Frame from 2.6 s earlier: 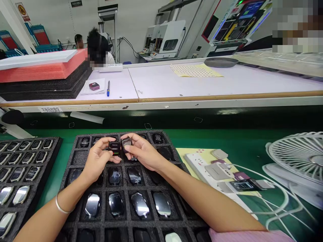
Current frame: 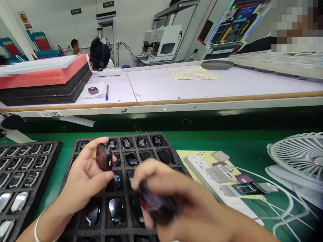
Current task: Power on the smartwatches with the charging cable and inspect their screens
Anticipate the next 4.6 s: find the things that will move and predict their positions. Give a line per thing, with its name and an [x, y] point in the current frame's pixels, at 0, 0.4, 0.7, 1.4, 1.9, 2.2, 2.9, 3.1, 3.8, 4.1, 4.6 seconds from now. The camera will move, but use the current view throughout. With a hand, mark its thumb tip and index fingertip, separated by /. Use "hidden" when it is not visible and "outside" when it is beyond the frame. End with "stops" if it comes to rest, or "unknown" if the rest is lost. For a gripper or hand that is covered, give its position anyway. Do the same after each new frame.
black smartwatch: [104, 157] [107, 146] [109, 146] [112, 145] [105, 79] [103, 63] [113, 157] [113, 157] [112, 156] [115, 156] [117, 159]
dark purple smartwatch: [157, 202] [126, 144] [125, 145] [126, 144] [129, 72] [132, 53] [130, 156] [128, 156] [128, 155] [130, 154] [132, 156]
left hand: [116, 170]/[108, 138] [118, 154]/[109, 135] [116, 154]/[109, 137] [113, 149]/[111, 135] [110, 94]/[104, 56] [112, 79]/[101, 33] [120, 169]/[113, 143] [120, 168]/[113, 145] [121, 165]/[113, 146] [121, 166]/[114, 144] [119, 162]/[117, 147]
right hand: [158, 236]/[132, 185] [128, 146]/[124, 136] [127, 149]/[123, 138] [128, 148]/[123, 136] [132, 89]/[125, 58] [136, 73]/[127, 34] [133, 167]/[125, 145] [131, 167]/[124, 146] [129, 164]/[123, 146] [128, 164]/[125, 145] [129, 161]/[125, 147]

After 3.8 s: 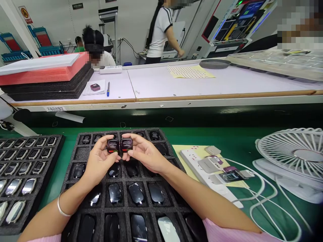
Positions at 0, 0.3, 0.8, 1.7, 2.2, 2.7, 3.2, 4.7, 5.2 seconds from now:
black smartwatch: [113, 146] [115, 145] [117, 148] [107, 58] [103, 28] [106, 57] [110, 138] [112, 146] [102, 214]
dark purple smartwatch: [126, 145] [128, 143] [130, 145] [130, 54] [132, 17] [136, 51] [124, 137] [126, 143] [140, 170]
left hand: [120, 153]/[113, 137] [120, 153]/[114, 136] [118, 150]/[117, 139] [110, 70]/[106, 35] [115, 47]/outside [122, 73]/[105, 35] [116, 145]/[112, 129] [118, 154]/[115, 135] outside/[101, 197]
right hand: [127, 151]/[122, 137] [127, 152]/[124, 137] [127, 150]/[125, 138] [138, 34]/[127, 35] [137, 40]/outside [136, 70]/[128, 32] [125, 144]/[119, 130] [126, 148]/[122, 136] [151, 160]/[131, 163]

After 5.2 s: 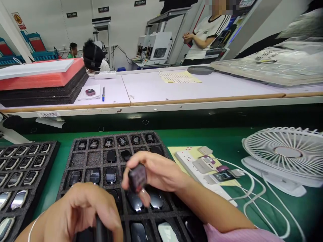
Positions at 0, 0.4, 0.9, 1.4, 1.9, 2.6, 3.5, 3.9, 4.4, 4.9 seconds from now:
black smartwatch: [100, 230] [104, 146] [107, 147] [108, 148] [109, 148] [109, 149] [111, 150] [112, 151] [108, 141] [88, 41]
dark purple smartwatch: [137, 177] [128, 160] [122, 149] [122, 149] [123, 148] [122, 148] [124, 148] [125, 148] [122, 138] [116, 49]
left hand: outside/[98, 211] [110, 151]/[106, 137] [111, 152]/[106, 138] [114, 156]/[108, 137] [114, 157]/[109, 137] [116, 157]/[110, 141] [114, 152]/[112, 142] [112, 153]/[112, 142] [108, 141]/[109, 129] [99, 69]/[90, 35]

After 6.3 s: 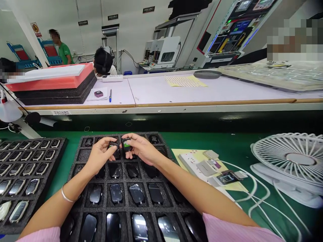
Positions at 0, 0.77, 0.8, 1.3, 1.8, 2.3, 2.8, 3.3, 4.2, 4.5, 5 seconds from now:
black smartwatch: [114, 146] [82, 154] [82, 155] [84, 155] stops
dark purple smartwatch: [127, 143] [101, 152] [100, 152] [98, 155] [98, 155] hidden hidden hidden hidden hidden hidden
black smartwatch: hidden hidden hidden hidden hidden [115, 152] [112, 139] [112, 142] stops
dark purple smartwatch: hidden hidden hidden hidden hidden [128, 153] [124, 140] [122, 144] stops
left hand: [118, 147]/[116, 141] [82, 158]/[83, 147] [83, 158]/[84, 148] [91, 148]/[92, 136] [132, 154]/[135, 150] [117, 154]/[115, 151] [120, 139]/[115, 137] [116, 146]/[115, 138] stops
right hand: [125, 141]/[123, 139] [102, 157]/[96, 149] [101, 158]/[94, 149] [94, 159]/[92, 146] [113, 171]/[103, 155] [126, 155]/[128, 152] [124, 137]/[121, 135] [124, 146]/[119, 138] stops

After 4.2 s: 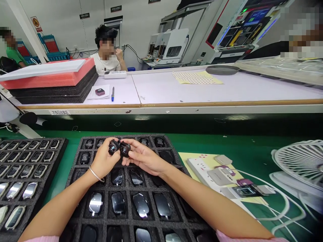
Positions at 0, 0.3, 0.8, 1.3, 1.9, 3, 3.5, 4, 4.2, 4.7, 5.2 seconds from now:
dark purple smartwatch: [125, 150] [125, 149] [125, 149] [125, 149] [125, 149] [126, 148] [131, 144] stops
right hand: [128, 153]/[121, 142] [129, 153]/[121, 142] [129, 153]/[121, 143] [129, 153]/[121, 142] [129, 153]/[122, 143] [130, 150]/[122, 141] [132, 147]/[128, 137] [130, 149]/[127, 138] [130, 147]/[128, 138] [131, 150]/[128, 139] [131, 150]/[128, 139]

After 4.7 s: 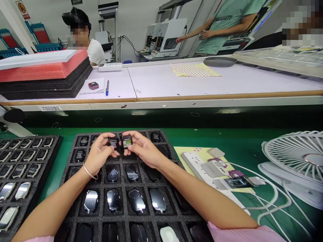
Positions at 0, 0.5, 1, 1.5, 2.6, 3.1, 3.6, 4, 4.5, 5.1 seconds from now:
dark purple smartwatch: [127, 142] [127, 142] [127, 142] [129, 142] [129, 143] [128, 142] [128, 142] [128, 142] [124, 149] [136, 150]
right hand: [126, 147]/[123, 135] [126, 147]/[123, 136] [125, 146]/[123, 136] [125, 144]/[124, 137] [126, 145]/[125, 137] [126, 144]/[124, 137] [127, 146]/[124, 137] [127, 147]/[124, 137] [127, 163]/[120, 140] [139, 167]/[129, 141]

